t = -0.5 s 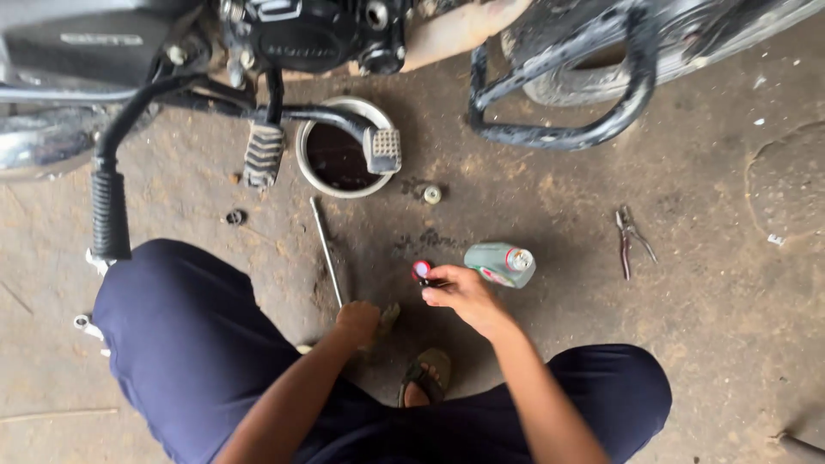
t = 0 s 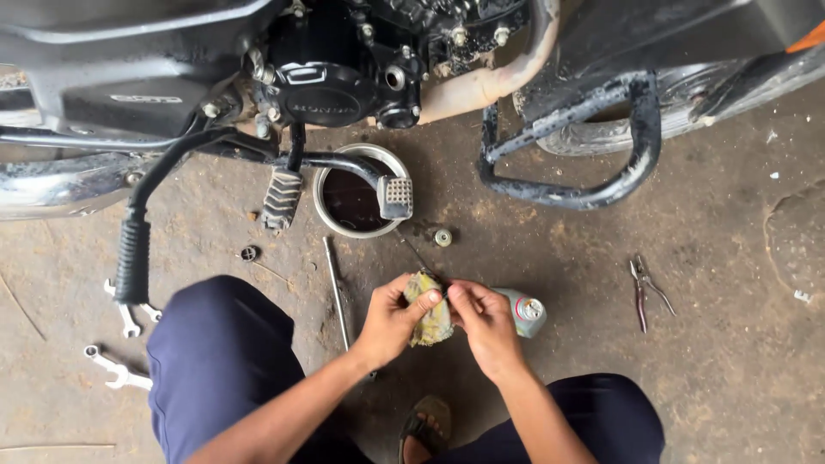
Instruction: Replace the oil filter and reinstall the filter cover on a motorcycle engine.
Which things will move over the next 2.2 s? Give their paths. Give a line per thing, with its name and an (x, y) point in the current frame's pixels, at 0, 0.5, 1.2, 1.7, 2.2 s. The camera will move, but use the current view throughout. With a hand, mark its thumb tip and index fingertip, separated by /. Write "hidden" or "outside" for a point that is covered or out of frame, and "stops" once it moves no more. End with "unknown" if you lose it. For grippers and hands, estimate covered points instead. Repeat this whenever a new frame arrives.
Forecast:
yellowish cloth rag: (429, 313) (421, 298) (414, 292) (422, 297) (409, 279)
black oil dipstick: (425, 268) (413, 255) (414, 249) (422, 259) hidden
left hand: (437, 296)/(439, 294) (440, 278)/(435, 290) (429, 260)/(439, 269) (439, 269)/(448, 279) (410, 237)/(422, 266)
right hand: (457, 292)/(446, 290) (444, 305)/(442, 310) (439, 288)/(447, 283) (441, 293)/(434, 280) (435, 300)/(433, 324)

